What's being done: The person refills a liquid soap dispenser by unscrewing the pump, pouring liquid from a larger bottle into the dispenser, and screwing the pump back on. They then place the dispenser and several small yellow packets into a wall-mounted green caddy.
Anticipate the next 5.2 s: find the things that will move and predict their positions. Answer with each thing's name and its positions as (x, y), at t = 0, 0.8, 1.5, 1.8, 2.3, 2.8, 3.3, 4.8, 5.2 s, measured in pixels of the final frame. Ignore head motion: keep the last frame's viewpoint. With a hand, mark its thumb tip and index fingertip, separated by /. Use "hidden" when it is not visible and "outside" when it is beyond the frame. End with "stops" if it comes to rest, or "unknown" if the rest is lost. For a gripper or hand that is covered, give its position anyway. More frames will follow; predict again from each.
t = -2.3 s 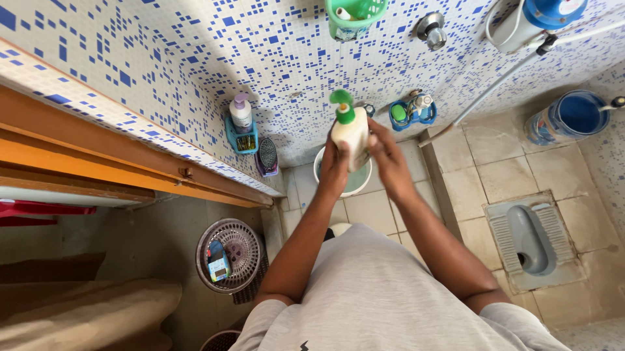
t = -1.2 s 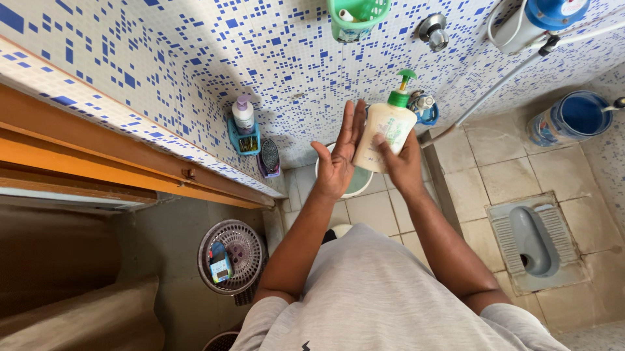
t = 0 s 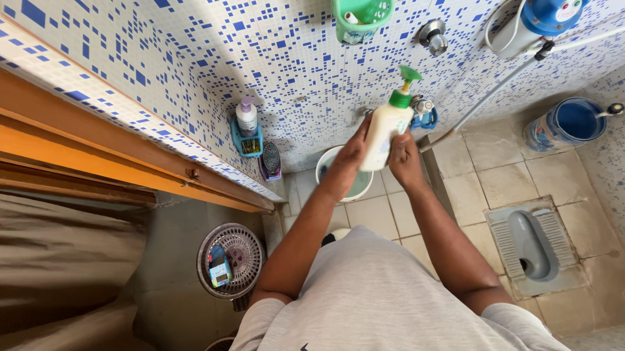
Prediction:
cream soap dispenser with green pump: (387, 130) (368, 60) outside outside outside outside outside hidden outside
left hand: (363, 146)/(371, 114) (385, 72)/(349, 32) outside outside outside outside outside (336, 116)/(338, 107) (276, 139)/(283, 128)
right hand: (401, 136)/(391, 119) (377, 105)/(384, 78) outside outside outside outside outside (334, 99)/(330, 88) (287, 138)/(282, 141)

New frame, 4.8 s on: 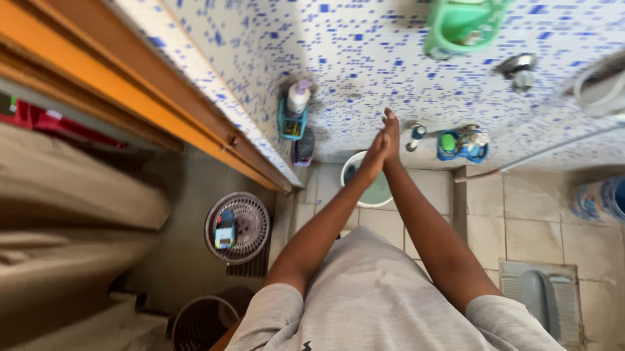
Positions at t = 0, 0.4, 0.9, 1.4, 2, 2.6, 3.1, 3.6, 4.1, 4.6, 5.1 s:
bunch of yellow packets: (291, 128) (291, 128) (291, 128) (284, 141) (287, 138) (292, 133) (327, 171) (371, 185) (377, 146) (356, 158) (302, 202)
small shaving brush: (471, 38) (471, 38) (471, 38) (471, 38) (471, 38) (471, 38) (471, 38) (471, 38) (473, 55) (496, 45) (308, 152)
left hand: (388, 133)/(389, 124) (321, 138)/(329, 128) (293, 149)/(280, 139) (291, 152)/(279, 141) (284, 155)/(281, 139) (291, 155)/(293, 139) (303, 159)/(331, 156) (373, 177)/(379, 182) (375, 138)/(388, 132) (352, 153)/(361, 149) (299, 201)/(298, 193)
right hand: (389, 115)/(388, 103) (331, 139)/(323, 140) (301, 143)/(299, 147) (290, 149)/(278, 134) (290, 143)/(288, 123) (287, 132)/(294, 130) (328, 168)/(331, 162) (371, 190)/(369, 171) (474, 69)/(489, 63) (494, 61)/(506, 57) (310, 152)/(313, 148)

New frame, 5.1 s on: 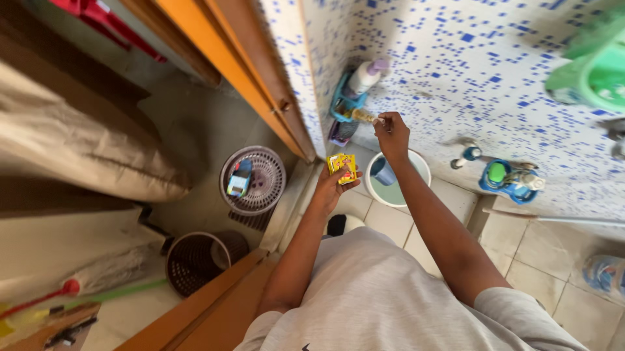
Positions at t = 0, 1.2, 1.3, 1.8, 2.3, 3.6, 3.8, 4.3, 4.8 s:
bunch of yellow packets: (343, 168) (381, 152) (396, 154) (464, 169) (470, 174) (478, 181) (476, 180) stops
small shaving brush: (368, 118) (352, 102) stops
small silvery sachet: hidden hidden hidden (493, 179) outside outside outside outside outside
left hand: (345, 167)/(344, 158) (388, 157)/(386, 143) (403, 159)/(403, 145) (463, 166)/(472, 154) (477, 174)/(483, 164) (486, 182)/(491, 176) (484, 181)/(489, 176) stops
right hand: (375, 121)/(379, 117) (404, 147)/(401, 145) (416, 154)/(417, 148) (500, 180)/(505, 170) outside outside outside outside outside

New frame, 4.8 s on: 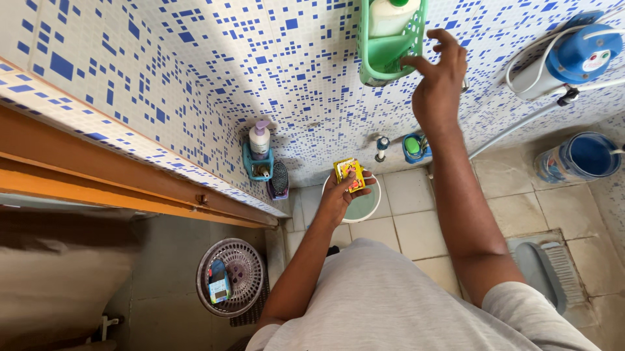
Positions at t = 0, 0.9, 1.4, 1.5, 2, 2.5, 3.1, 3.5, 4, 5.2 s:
bunch of yellow packets: (350, 175) (349, 173) (337, 161) (334, 158) (340, 166) (342, 171) (338, 170) (339, 172) (340, 171) (345, 173)
small silvery sachet: hidden hidden (363, 167) (367, 162) (415, 99) (397, 64) (388, 68) (383, 68) (389, 63) (397, 64)
left hand: (352, 172)/(356, 163) (356, 174)/(356, 159) (352, 167)/(345, 146) (354, 167)/(341, 142) (355, 173)/(347, 152) (356, 175)/(350, 157) (351, 175)/(346, 157) (353, 175)/(348, 158) (353, 176)/(348, 157) (357, 178)/(354, 159)
right hand: (431, 77)/(405, 62) (367, 164)/(366, 157) (384, 160)/(378, 156) (383, 156)/(380, 155) (430, 103)/(434, 99) (404, 59)/(402, 52) (409, 88)/(386, 58) (410, 91)/(381, 66) (408, 91)/(385, 55) (418, 73)/(398, 61)

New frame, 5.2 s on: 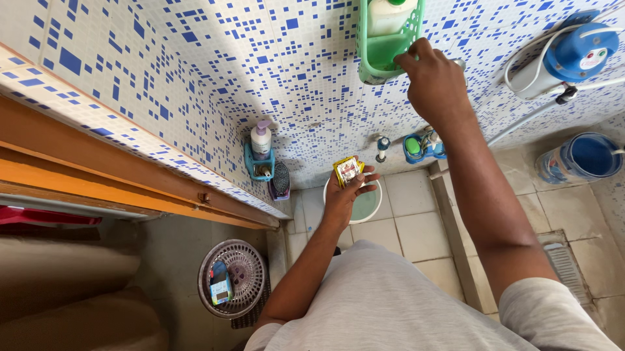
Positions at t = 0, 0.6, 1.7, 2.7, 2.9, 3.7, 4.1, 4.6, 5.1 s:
small silvery sachet: hidden hidden hidden (351, 178) (358, 181) (367, 183) (372, 182) (427, 66) (406, 60)
left hand: (360, 176)/(356, 158) (359, 176)/(355, 159) (358, 176)/(355, 158) (348, 175)/(354, 159) (349, 177)/(360, 161) (359, 177)/(355, 165) (360, 179)/(355, 166) (350, 171)/(353, 165) (347, 170)/(350, 163)
right hand: (419, 71)/(400, 60) (421, 75)/(391, 61) (414, 90)/(397, 54) (408, 112)/(402, 86) (396, 152)/(386, 135) (377, 174)/(382, 170) (380, 170)/(378, 165) (450, 82)/(441, 68) (428, 65)/(403, 51)

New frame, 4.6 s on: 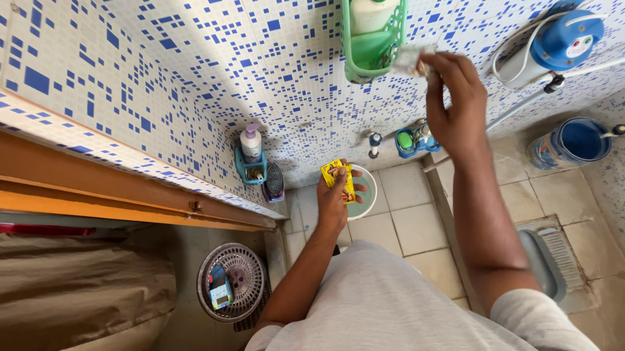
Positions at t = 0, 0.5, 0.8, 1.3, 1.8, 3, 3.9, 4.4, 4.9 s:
bunch of yellow packets: (338, 180) (335, 178) (334, 178) (334, 177) (334, 177) (343, 183) (346, 168) stops
small silvery sachet: (412, 60) (391, 54) (376, 60) hidden hidden (389, 58) (389, 58) (389, 58) hidden
small silvery sachet: hidden hidden hidden hidden hidden hidden hidden (378, 154) (394, 44)
left hand: (341, 168)/(345, 162) (338, 168)/(341, 160) (338, 167)/(341, 160) (339, 167)/(341, 159) (338, 167)/(340, 159) (322, 172)/(346, 172) (340, 172)/(348, 158) (350, 174)/(349, 156) (348, 173)/(349, 158)
right hand: (436, 76)/(426, 62) (413, 58)/(388, 45) (388, 86)/(364, 57) (370, 95)/(370, 68) (361, 96)/(363, 62) (346, 192)/(351, 175) (356, 187)/(356, 168) (388, 146)/(393, 137) (413, 85)/(408, 43)

